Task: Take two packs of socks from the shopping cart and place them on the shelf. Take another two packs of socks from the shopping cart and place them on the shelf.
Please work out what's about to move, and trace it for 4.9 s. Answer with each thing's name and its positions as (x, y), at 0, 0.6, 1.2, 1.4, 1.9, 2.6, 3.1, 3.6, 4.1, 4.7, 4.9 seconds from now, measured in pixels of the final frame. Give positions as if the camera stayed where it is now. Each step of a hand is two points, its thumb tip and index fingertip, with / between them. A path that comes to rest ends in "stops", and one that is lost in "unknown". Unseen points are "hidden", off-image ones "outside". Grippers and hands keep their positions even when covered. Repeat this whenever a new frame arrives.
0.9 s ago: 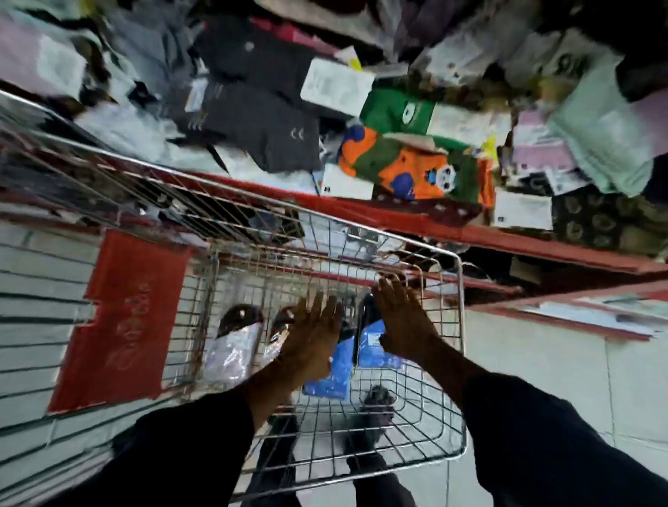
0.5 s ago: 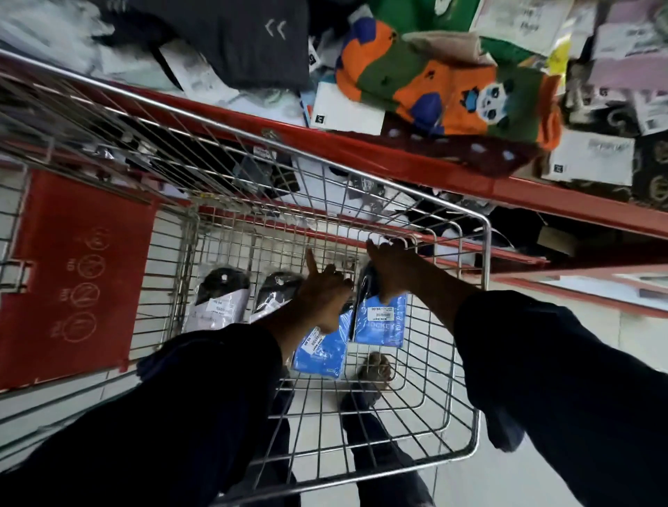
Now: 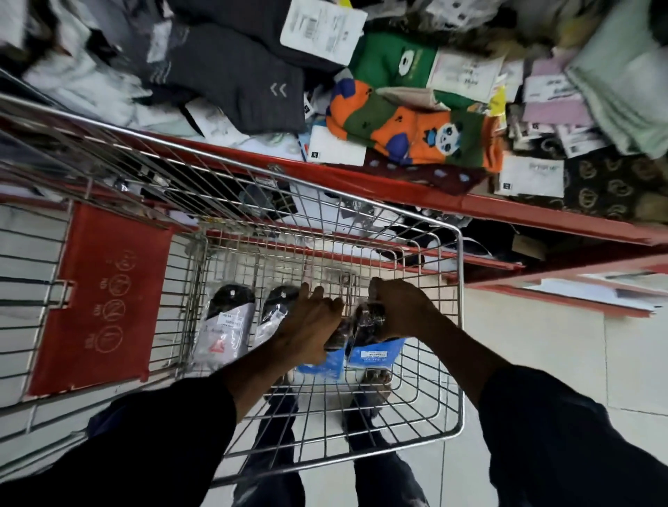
blue and black sock pack: (326, 348) (188, 143) hidden hidden hidden hidden hidden hidden hidden hidden hidden
blue and black sock pack: (374, 337) (385, 141) hidden hidden hidden hidden hidden hidden hidden hidden hidden
white and black Reebok sock pack: (223, 328) (223, 328) (223, 328) (223, 328) (223, 328) (223, 328) (223, 328) (223, 328) (216, 342) (142, 279) outside
white and black Reebok sock pack: (272, 318) (272, 318) (272, 318) (272, 318) (272, 318) (272, 318) (272, 318) (272, 318) (272, 340) (237, 260) (143, 141)
left hand: (321, 346)/(327, 306) (128, 181)/outside unknown
right hand: (369, 343)/(376, 298) (379, 160)/outside unknown

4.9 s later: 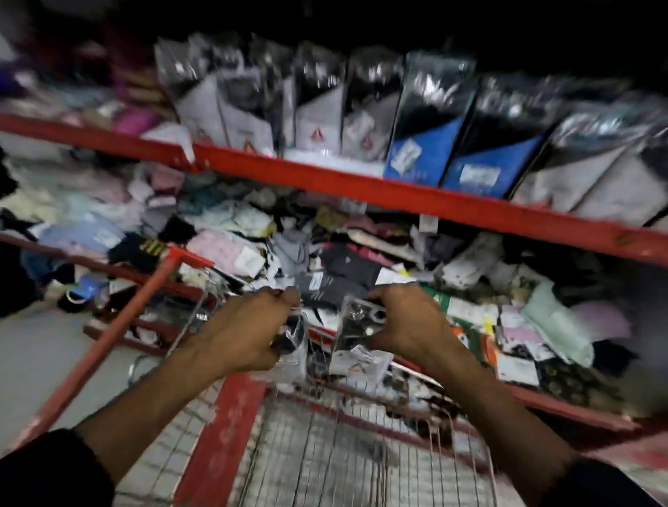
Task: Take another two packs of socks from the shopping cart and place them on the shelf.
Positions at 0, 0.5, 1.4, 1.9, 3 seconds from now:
white and black Reebok sock pack: (284, 350) (268, 138) (296, 85) (303, 114) (303, 110)
white and black Reebok sock pack: (360, 341) (364, 143) (361, 101) (359, 122) (364, 123)
left hand: (287, 343)/(295, 300) (257, 134)/(295, 69) (305, 81)/(330, 35) (315, 112)/(332, 67) (347, 131)/(351, 65)
right hand: (362, 338)/(372, 313) (376, 142)/(381, 98) (357, 87)/(374, 40) (359, 107)/(374, 74) (385, 116)/(423, 64)

